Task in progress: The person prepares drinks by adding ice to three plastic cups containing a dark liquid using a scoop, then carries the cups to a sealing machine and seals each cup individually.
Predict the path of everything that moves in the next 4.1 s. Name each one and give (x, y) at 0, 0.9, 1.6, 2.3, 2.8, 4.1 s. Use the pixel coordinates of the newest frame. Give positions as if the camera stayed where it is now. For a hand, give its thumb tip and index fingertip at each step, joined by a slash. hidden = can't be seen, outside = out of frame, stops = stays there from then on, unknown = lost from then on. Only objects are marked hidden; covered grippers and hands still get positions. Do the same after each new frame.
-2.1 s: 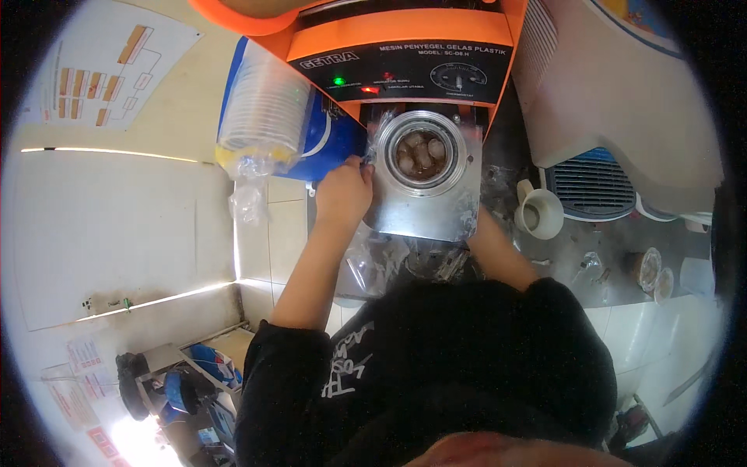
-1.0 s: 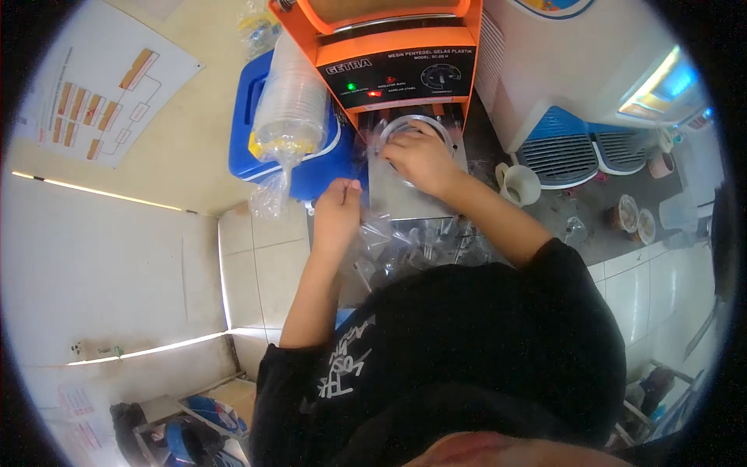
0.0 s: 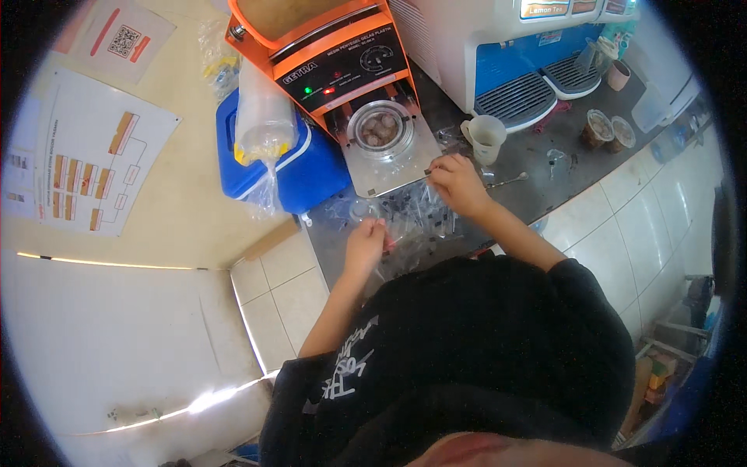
sealer's sliding metal tray: (390, 167) (379, 134) (381, 125) hidden hidden hidden
clear plastic sealing film sheet: (403, 189) (394, 171) (390, 145) hidden hidden hidden
sealer lever with black grip: hidden hidden hidden outside (485, 74) outside
left hand: (381, 219)/(384, 233) (387, 240)/(387, 251) (383, 122)/(388, 101) (396, 48)/(380, 28) (398, 49)/(382, 26) (397, 40)/(381, 18)
right hand: (437, 185)/(436, 181) (410, 129)/(405, 136) (394, 126)/(392, 120) outside (431, 43)/(448, 50) outside

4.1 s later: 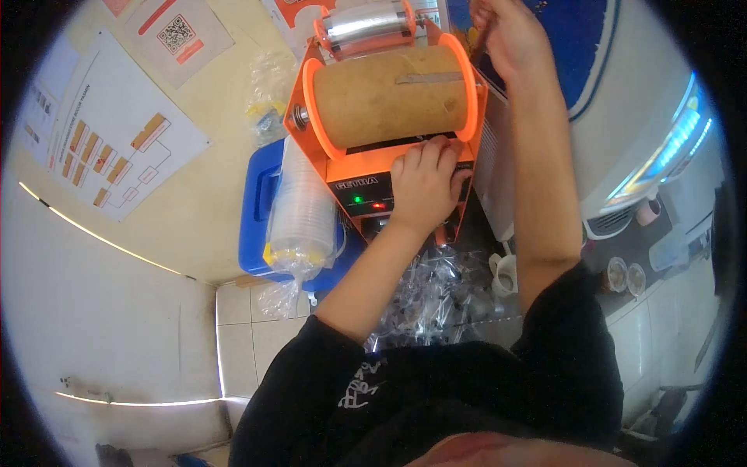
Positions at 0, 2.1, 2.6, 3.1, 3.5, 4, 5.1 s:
plastic cup of iced dark drink: hidden hidden (405, 212) (411, 236) stops
sealer's sliding metal tray: hidden (432, 226) (410, 246) (416, 273) (421, 276) stops
clear plastic sealing film sheet: hidden (430, 265) (424, 272) (426, 282) (431, 278) (442, 283) (440, 279)
long metal bar spoon: (515, 316) (515, 316) (490, 323) hidden hidden hidden (491, 213)
left hand: (464, 171)/(457, 141) (422, 224)/(436, 206) (420, 264)/(438, 248) (429, 305)/(446, 284) (425, 314)/(434, 286) (432, 319)/(438, 288) (435, 318)/(439, 289)
right hand: outside (499, 335)/(497, 328) (506, 342)/(505, 320) (515, 392)/(510, 389) (533, 342)/(528, 339) (421, 255)/(422, 249) (431, 263)/(423, 257)

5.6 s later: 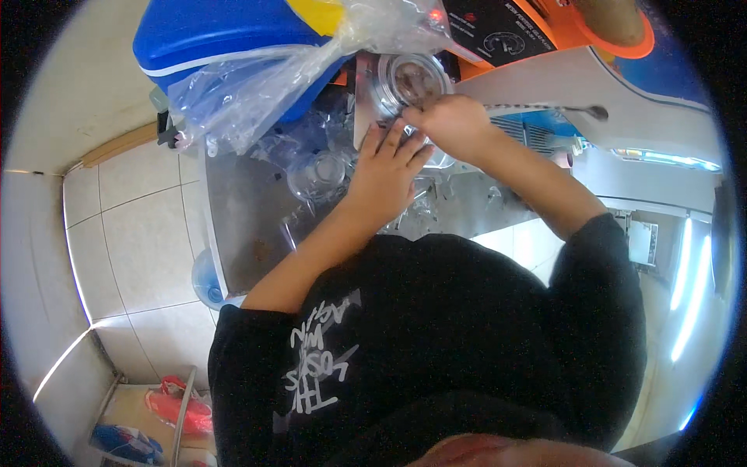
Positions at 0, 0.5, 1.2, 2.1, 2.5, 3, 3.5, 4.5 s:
plastic cup of iced dark drink: (414, 82) (414, 82) (414, 82) (410, 86) (407, 85) (403, 85) (398, 83) hidden
sealer's sliding metal tray: (404, 128) (404, 129) (414, 134) (414, 134) (414, 134) (414, 134) (414, 134) (398, 69)
clear plastic sealing film sheet: (432, 146) (431, 137) (376, 193) hidden hidden hidden hidden hidden
long metal bar spoon: (531, 107) (540, 94) hidden (481, 190) stops
left hand: (410, 185)/(429, 151) (407, 181)/(428, 147) (363, 121)/(393, 103) (398, 123)/(400, 101) (399, 142)/(409, 118) (353, 205)/(364, 183) (353, 240)/(354, 219) (374, 68)/(374, 72)
right hand: (435, 127)/(422, 118) (458, 109)/(445, 100) (414, 217)/(410, 214) (375, 111)/(370, 100) (371, 117)/(370, 104) (377, 108)/(375, 96) (360, 116)/(362, 101) unknown

